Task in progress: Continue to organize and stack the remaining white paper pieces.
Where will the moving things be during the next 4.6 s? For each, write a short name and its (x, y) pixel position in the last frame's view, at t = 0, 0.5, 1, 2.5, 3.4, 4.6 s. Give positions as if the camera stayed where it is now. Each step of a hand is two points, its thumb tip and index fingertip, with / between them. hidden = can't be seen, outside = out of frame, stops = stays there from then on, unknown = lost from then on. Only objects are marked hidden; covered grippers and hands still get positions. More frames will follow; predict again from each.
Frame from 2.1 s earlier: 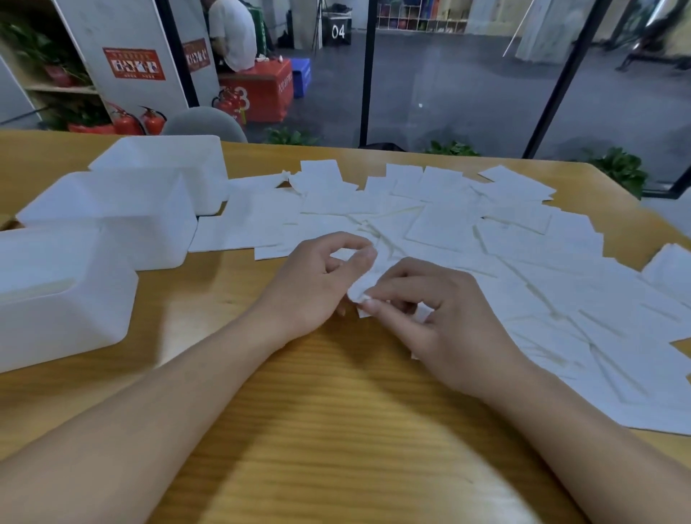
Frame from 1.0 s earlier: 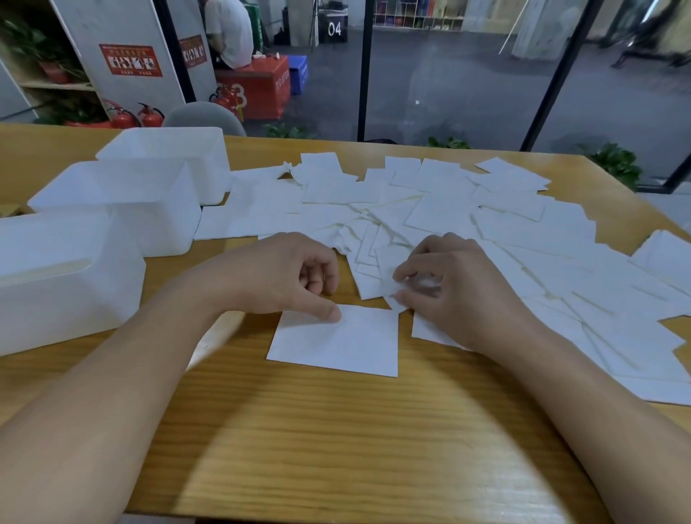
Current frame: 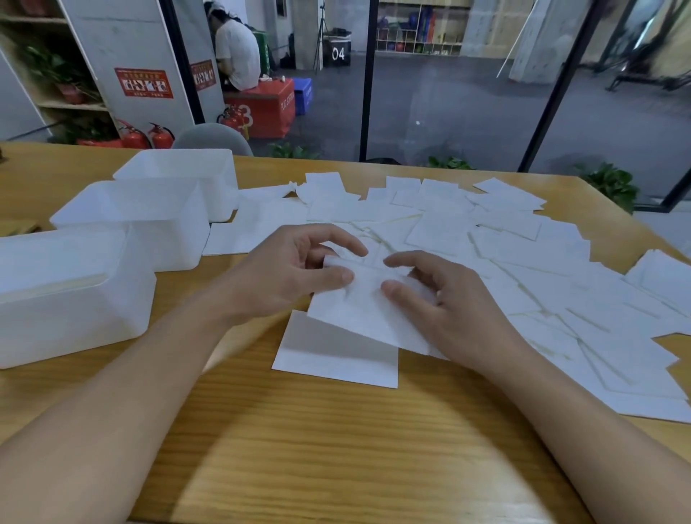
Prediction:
white paper piece: (369, 306) (335, 340) (339, 345) (339, 345) hidden hidden
white paper piece: hidden hidden hidden (365, 275) (297, 330) (285, 335)
left hand: (351, 272)/(361, 252) (316, 297)/(329, 276) (314, 280)/(316, 277) (324, 265)/(338, 258) (296, 293)/(305, 269) (264, 246)/(268, 245)
right hand: (390, 283)/(387, 262) (379, 311)/(375, 292) (377, 320)/(375, 320) (382, 264)/(379, 240) (351, 297)/(345, 287) (305, 339)/(309, 318)

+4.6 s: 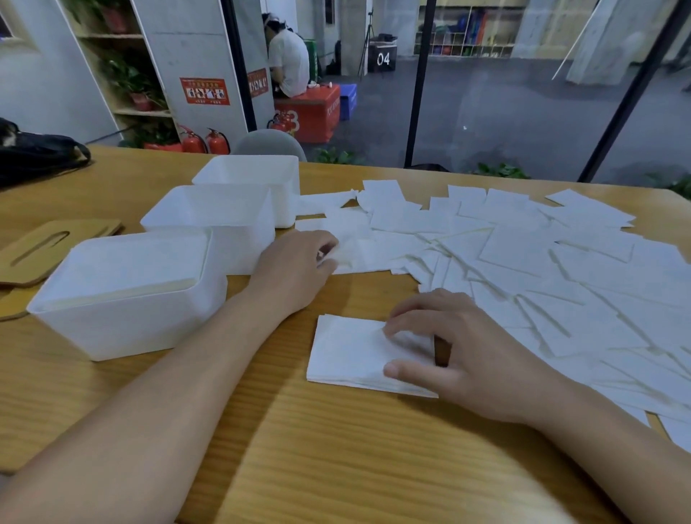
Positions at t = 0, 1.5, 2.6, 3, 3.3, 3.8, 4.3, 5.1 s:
white paper piece: (324, 236) (372, 354) stops
white paper piece: hidden hidden (376, 250) (379, 252) (370, 261) (370, 272) (374, 259) (394, 317)
white paper piece: hidden hidden hidden hidden (380, 284) (368, 297) stops
left hand: (332, 255)/(335, 254) (365, 309)/(356, 301) (360, 254)/(361, 261) (355, 258)/(359, 263) (350, 266)/(349, 272) (368, 272)/(359, 248) (369, 271)/(374, 249) (384, 261)/(383, 255)
right hand: (387, 360)/(386, 336) (416, 330)/(413, 314) (407, 337)/(411, 331) (408, 330)/(414, 329) (411, 329)/(417, 328) (411, 329)/(417, 329) (416, 316)/(419, 313) (431, 292)/(426, 283)

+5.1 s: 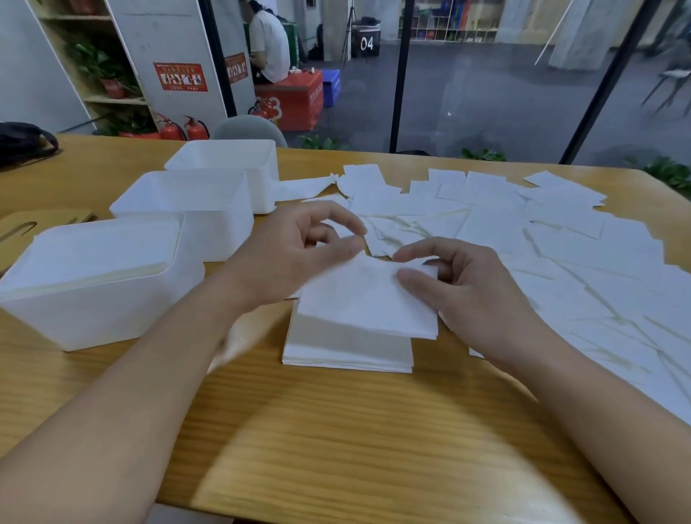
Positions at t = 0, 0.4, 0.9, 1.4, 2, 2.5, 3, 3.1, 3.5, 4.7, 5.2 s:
white paper piece: (369, 296) (346, 333) (350, 333) (350, 333) (350, 333) (350, 333) hidden hidden hidden hidden hidden
white paper piece: (345, 275) (345, 275) (345, 275) (344, 269) (377, 268) (370, 271) (348, 328) stops
white paper piece: (284, 218) (284, 218) (284, 218) (284, 218) (284, 218) (284, 218) (284, 218) (284, 218) (284, 218) (331, 262) (357, 251)
white paper piece: hidden (328, 217) (328, 217) (328, 217) (328, 217) (328, 217) (328, 217) (328, 217) (328, 217) (361, 245) (356, 248)
left hand: (358, 240)/(358, 235) (339, 292)/(329, 286) (334, 261)/(327, 261) (335, 261)/(336, 252) (360, 253)/(368, 231) (343, 238)/(338, 244) (327, 296)/(339, 267) (330, 307)/(334, 276) (334, 251)/(337, 248) (331, 264)/(318, 225) (341, 242)/(353, 228)
right hand: (405, 270)/(400, 261) (387, 298)/(390, 280) (387, 309)/(398, 285) (386, 305)/(390, 294) (401, 264)/(405, 236) (426, 247)/(421, 256) (388, 302)/(393, 293) (389, 308)/(393, 298) (387, 307)/(392, 301) (388, 304)/(395, 306) (396, 275)/(407, 244)

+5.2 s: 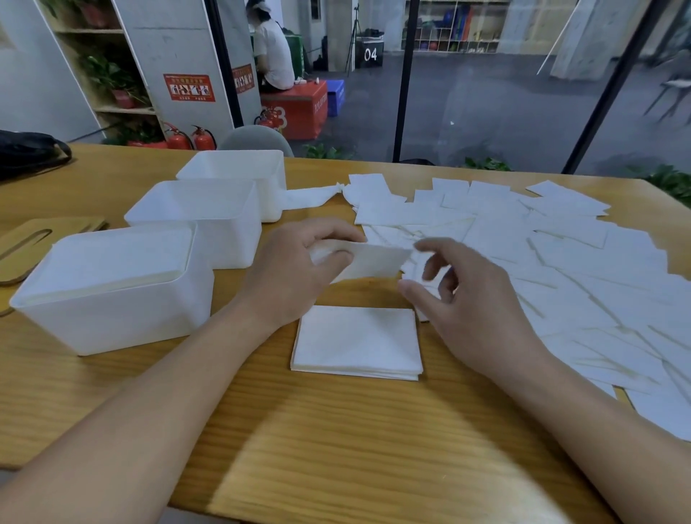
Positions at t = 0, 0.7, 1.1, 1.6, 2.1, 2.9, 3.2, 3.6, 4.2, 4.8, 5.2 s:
white paper piece: (365, 260) (356, 329) (355, 338) (355, 338) (355, 338) hidden hidden hidden hidden hidden hidden
white paper piece: (362, 256) (354, 261) (354, 261) (346, 258) (347, 265) (354, 327) (357, 336) stops
white paper piece: (310, 197) (310, 197) (310, 197) (310, 197) (310, 197) (310, 197) (310, 197) (310, 197) (311, 191) (317, 196) (358, 242)
left hand: (348, 251)/(360, 238) (340, 303)/(354, 272) (342, 275)/(331, 263) (327, 258)/(325, 243) (326, 246)/(326, 248) (332, 296)/(340, 278) (333, 310)/(338, 288) (340, 255)/(346, 242) (333, 212)/(334, 210) (327, 212)/(332, 201) (352, 255)/(366, 239)
right hand: (403, 284)/(413, 253) (396, 303)/(397, 282) (393, 320)/(398, 301) (391, 317)/(395, 309) (394, 303)/(398, 294) (392, 308)/(392, 283) (392, 320)/(394, 301) (388, 320)/(395, 310) (391, 310)/(392, 302) (391, 300)/(392, 292) (415, 240)/(401, 259)

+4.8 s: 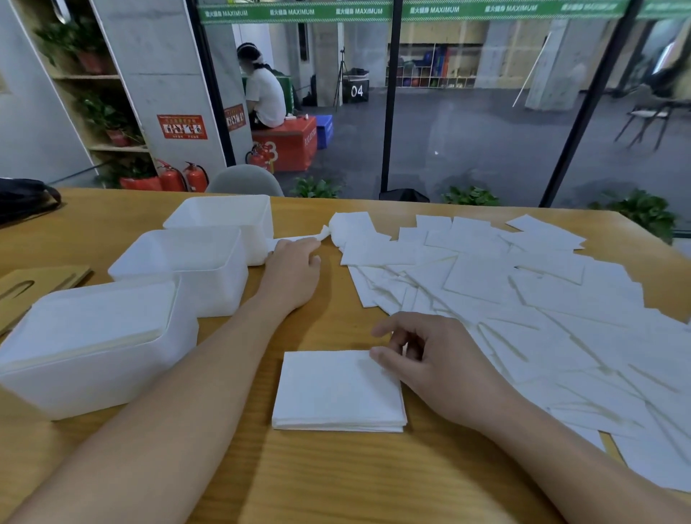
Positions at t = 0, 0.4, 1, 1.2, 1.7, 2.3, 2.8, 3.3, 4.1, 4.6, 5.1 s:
white plastic storage box: (229, 219) (229, 219) (229, 219) (229, 219) (229, 219) (229, 219) (229, 219) (229, 219) (229, 219) (264, 222) (317, 235)
white paper piece: (302, 240) (340, 292) (361, 321) (366, 309) (344, 352) (340, 384) stops
left hand: (312, 255)/(317, 243) (335, 303)/(349, 286) (358, 325)/(368, 320) (327, 285)/(323, 262) (317, 306)/(318, 284) (315, 342)/(309, 314) (321, 353)/(318, 343) (288, 355)/(294, 348) (150, 418)/(157, 409) (173, 390)/(181, 380) (213, 370)/(223, 361)
right hand: (374, 350)/(375, 342) (395, 291)/(383, 308) (390, 317)/(380, 304) (394, 308)/(382, 286) (390, 347)/(389, 318) (382, 380)/(379, 345) (369, 379)/(378, 361) (362, 370)/(367, 352) (250, 255)/(246, 206) (284, 228)/(289, 232) (347, 236)/(350, 240)

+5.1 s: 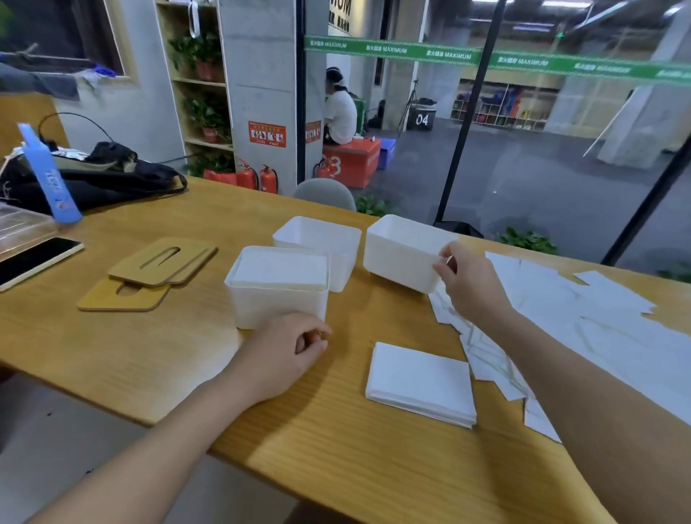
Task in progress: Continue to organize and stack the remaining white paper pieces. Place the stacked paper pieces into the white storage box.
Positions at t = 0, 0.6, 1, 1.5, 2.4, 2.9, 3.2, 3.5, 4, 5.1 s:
white plastic storage box: (408, 254) (384, 303) (295, 328) (288, 325) stops
stack of white paper: (421, 384) (421, 384) (421, 384) (421, 384) (424, 396) (420, 395) (418, 395) (415, 400) (409, 385) (292, 298)
left hand: (323, 344)/(332, 339) (339, 344)/(332, 302) (256, 363)/(244, 340) (264, 360)/(218, 393) (420, 385)/(390, 325) (403, 399)/(393, 354) (404, 408)/(387, 336) (396, 408)/(376, 332) (368, 393)/(349, 338) (263, 293)/(268, 288)
right hand: (438, 260)/(440, 264) (438, 329)/(444, 333) (350, 349)/(353, 343) (370, 347)/(369, 302) (431, 406)/(441, 398) (441, 409)/(453, 346) (445, 417)/(455, 347) (443, 415)/(453, 353) (447, 397)/(459, 355) (319, 289)/(318, 285)

